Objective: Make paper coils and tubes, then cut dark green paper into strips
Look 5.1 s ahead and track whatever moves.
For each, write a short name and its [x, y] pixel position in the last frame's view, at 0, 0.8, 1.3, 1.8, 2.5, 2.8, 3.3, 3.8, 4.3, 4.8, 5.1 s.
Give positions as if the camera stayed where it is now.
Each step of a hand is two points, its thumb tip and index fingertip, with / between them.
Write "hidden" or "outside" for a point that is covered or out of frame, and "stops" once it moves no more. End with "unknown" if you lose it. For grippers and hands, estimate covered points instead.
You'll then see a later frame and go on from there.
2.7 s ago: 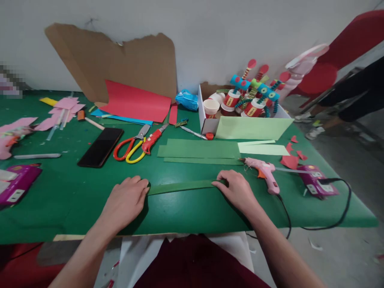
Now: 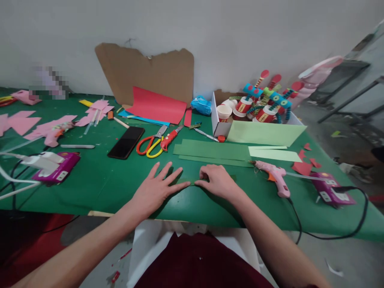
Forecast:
left hand: [167, 188]/[191, 183] [174, 179]/[182, 176] [185, 180]/[181, 184] [184, 180]/[180, 184] [184, 178]/[181, 183] [184, 181]/[187, 180] [187, 194]/[195, 187] [184, 193]/[195, 187] [188, 195]/[200, 185] stops
right hand: [195, 182]/[201, 180] [194, 184]/[198, 183] [193, 182]/[197, 183] [194, 181]/[198, 181] [194, 180]/[198, 181] [193, 180]/[197, 181] [193, 181]/[198, 181] [224, 180]/[224, 180] [225, 182]/[227, 184] [226, 182]/[234, 185] [227, 180]/[236, 186]

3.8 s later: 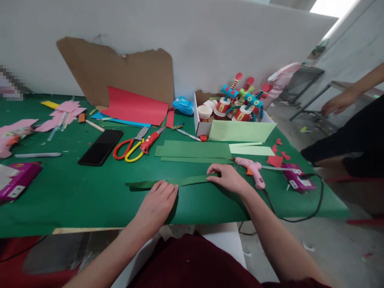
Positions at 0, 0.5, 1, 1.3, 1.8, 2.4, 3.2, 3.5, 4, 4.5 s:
left hand: [167, 195]/[179, 187] [171, 196]/[184, 185] [171, 196]/[183, 186] [172, 197]/[182, 186] [171, 199]/[182, 185] [171, 198]/[181, 187] [172, 197]/[183, 185] [171, 198]/[180, 190] [134, 184]/[136, 180] [132, 185]/[131, 193]
right hand: [207, 178]/[207, 177] [208, 180]/[210, 181] [209, 179]/[217, 182] [210, 178]/[218, 183] [210, 176]/[219, 182] [176, 216]/[178, 184] [191, 162]/[186, 149] [182, 151]/[169, 149] [157, 168]/[155, 169] [156, 183]/[156, 184]

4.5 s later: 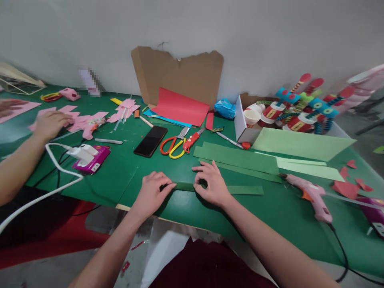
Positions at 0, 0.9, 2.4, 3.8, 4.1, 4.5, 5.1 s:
left hand: [175, 183]/[172, 190] [174, 180]/[168, 188] [197, 210]/[191, 188] [218, 220]/[212, 191] [195, 212]/[191, 187] [194, 206]/[190, 181] [180, 209]/[178, 184]
right hand: [196, 185]/[196, 187] [196, 185]/[197, 187] [191, 184]/[193, 184] [215, 211]/[207, 184] [215, 210]/[208, 184] [214, 210]/[207, 184] [204, 220]/[202, 184]

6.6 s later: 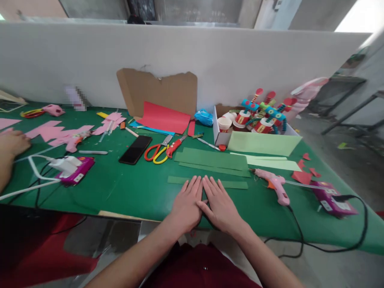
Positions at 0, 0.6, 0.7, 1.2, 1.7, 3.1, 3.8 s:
left hand: [205, 199]/[204, 181] [174, 198]/[168, 179] [171, 196]/[167, 179] [191, 202]/[197, 185] [192, 200]/[198, 185] [202, 196]/[206, 187] [160, 192]/[172, 185]
right hand: [195, 202]/[199, 179] [223, 199]/[228, 177] [222, 199]/[229, 175] [188, 206]/[190, 182] [190, 208]/[196, 183] [205, 198]/[201, 185] [234, 198]/[230, 187]

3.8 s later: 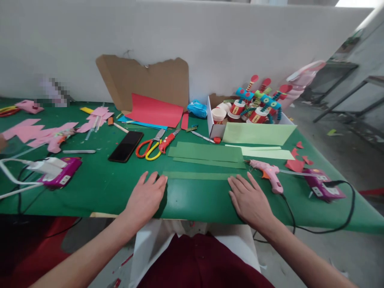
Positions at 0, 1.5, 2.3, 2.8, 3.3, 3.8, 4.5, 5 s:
red utility knife: [169, 140] [146, 173] [143, 176] [146, 178] [144, 174] stops
left hand: [154, 188]/[167, 180] [131, 178]/[143, 170] [130, 180]/[142, 173] [138, 181]/[149, 174] [134, 178]/[143, 170] stops
right hand: [230, 190]/[226, 180] [176, 176]/[172, 165] [177, 175]/[169, 169] stops

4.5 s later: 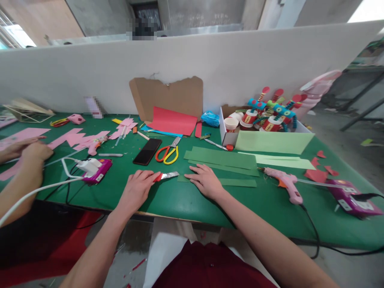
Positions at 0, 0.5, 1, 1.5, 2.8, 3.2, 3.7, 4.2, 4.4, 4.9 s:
dark green folded paper strip: [216, 182] [216, 181] [216, 181] [216, 181] [217, 181] [217, 183] [217, 183] [218, 183] [218, 183] [217, 189]
red utility knife: [161, 177] [161, 177] [161, 179] [163, 182] [162, 182] [163, 182] [162, 183] [165, 183] stops
left hand: [152, 181]/[160, 173] [152, 180]/[160, 173] [152, 182]/[161, 175] [155, 184]/[164, 178] [156, 185]/[164, 179] [157, 184]/[165, 179] [156, 185]/[165, 180] [159, 185]/[168, 180] stops

